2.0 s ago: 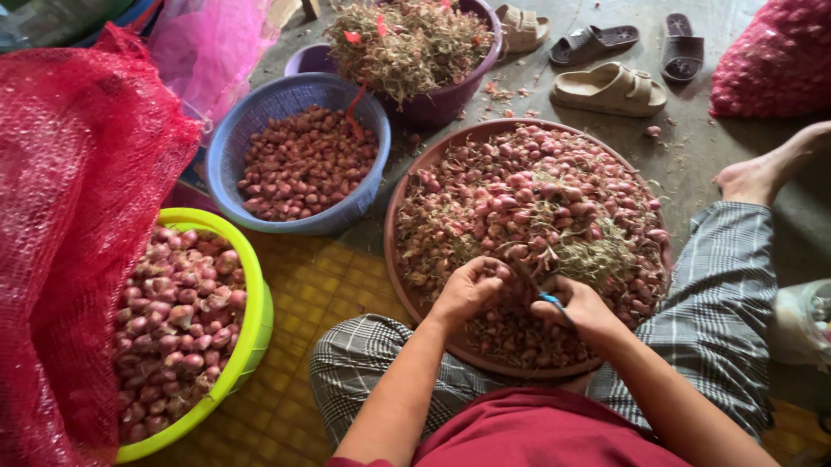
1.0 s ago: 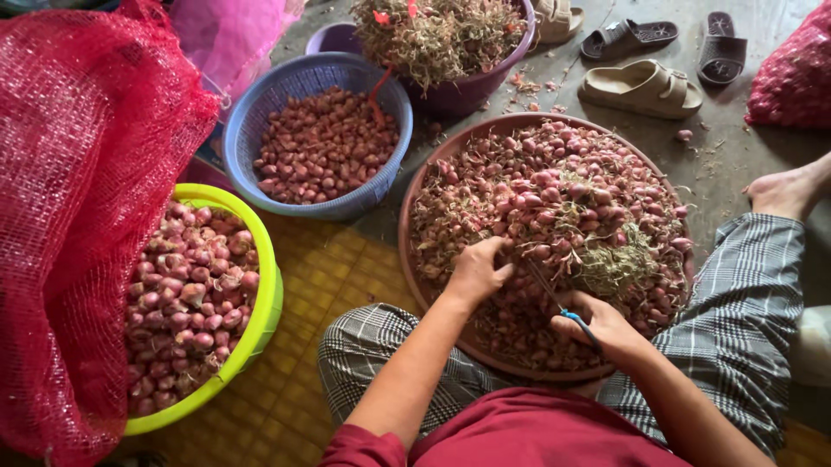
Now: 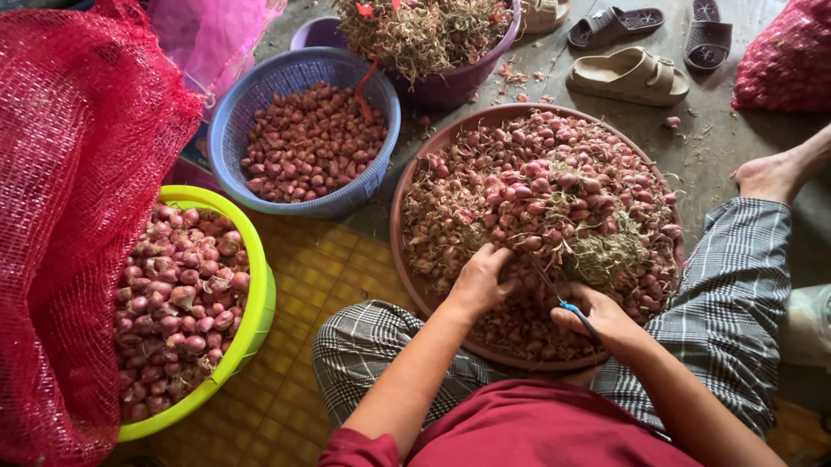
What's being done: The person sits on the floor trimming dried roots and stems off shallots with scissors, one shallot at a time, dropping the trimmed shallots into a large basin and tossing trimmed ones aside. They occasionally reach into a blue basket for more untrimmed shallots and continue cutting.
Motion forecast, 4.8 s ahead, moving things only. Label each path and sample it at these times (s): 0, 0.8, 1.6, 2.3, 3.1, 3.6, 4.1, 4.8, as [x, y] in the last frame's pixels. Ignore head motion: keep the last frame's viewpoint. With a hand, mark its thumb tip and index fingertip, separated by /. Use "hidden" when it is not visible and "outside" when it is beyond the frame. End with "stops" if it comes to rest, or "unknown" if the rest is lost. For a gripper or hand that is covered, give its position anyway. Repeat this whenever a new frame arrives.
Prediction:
blue-handled scissors: [561, 302] [544, 297] [549, 294] [578, 289] [568, 273] [575, 275] [568, 275] [553, 271]
small pink shallot: hidden hidden hidden hidden [532, 235] [520, 229] [528, 232] [515, 249]
left hand: [514, 279]/[510, 256] [510, 276]/[502, 271] [521, 274]/[518, 274] [534, 248]/[528, 230] [533, 244]/[530, 227] [526, 235]/[524, 230] [539, 245]/[534, 235] [527, 257]/[526, 245]
right hand: [554, 314]/[556, 306] [536, 311]/[543, 305] [544, 305]/[548, 305] [571, 298]/[571, 298] [553, 277]/[560, 285] [568, 284]/[572, 290] [561, 274]/[558, 287] [543, 278]/[545, 289]

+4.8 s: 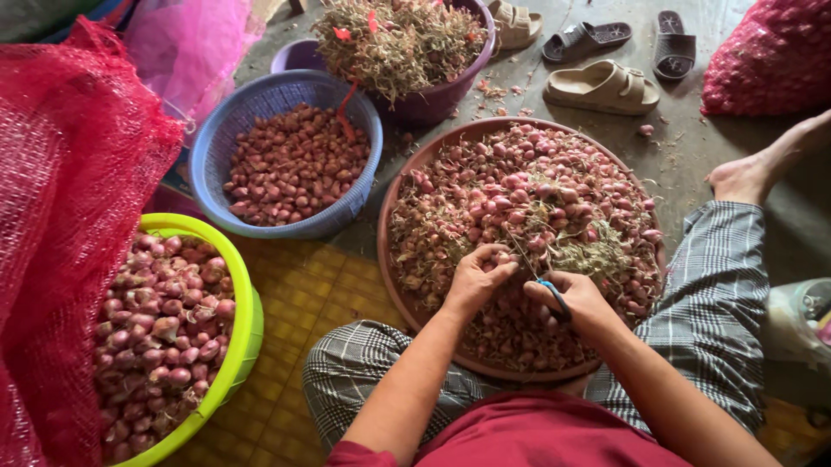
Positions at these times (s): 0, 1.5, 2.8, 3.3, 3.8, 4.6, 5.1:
blue-handled scissors: [540, 280] [543, 290] [538, 274] [563, 267] [546, 263] [548, 278] [531, 269]
left hand: [514, 268]/[513, 256] [471, 250]/[477, 247] [510, 240]/[502, 238] [504, 217]/[502, 215] [518, 237]/[510, 232] [504, 239]/[497, 231] [498, 249]/[491, 242]
right hand: [531, 288]/[534, 299] [534, 302]/[527, 290] [528, 281]/[534, 286] [553, 272]/[554, 276] [535, 269]/[544, 277] [537, 283]/[542, 289] [520, 277]/[527, 280]

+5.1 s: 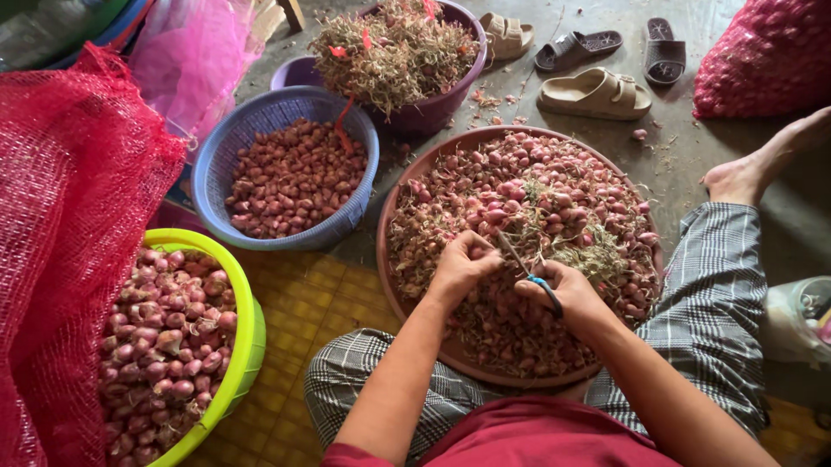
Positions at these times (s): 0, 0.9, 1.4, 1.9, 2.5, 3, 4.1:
pink shallot with dried stem: hidden [494, 224] [485, 244] [497, 238] [495, 246] hidden hidden
left hand: [497, 256]/[490, 250] [503, 228]/[497, 219] [487, 229]/[488, 226] [504, 242]/[498, 236] [506, 249]/[502, 249] [498, 223]/[496, 213] [501, 251]/[499, 232]

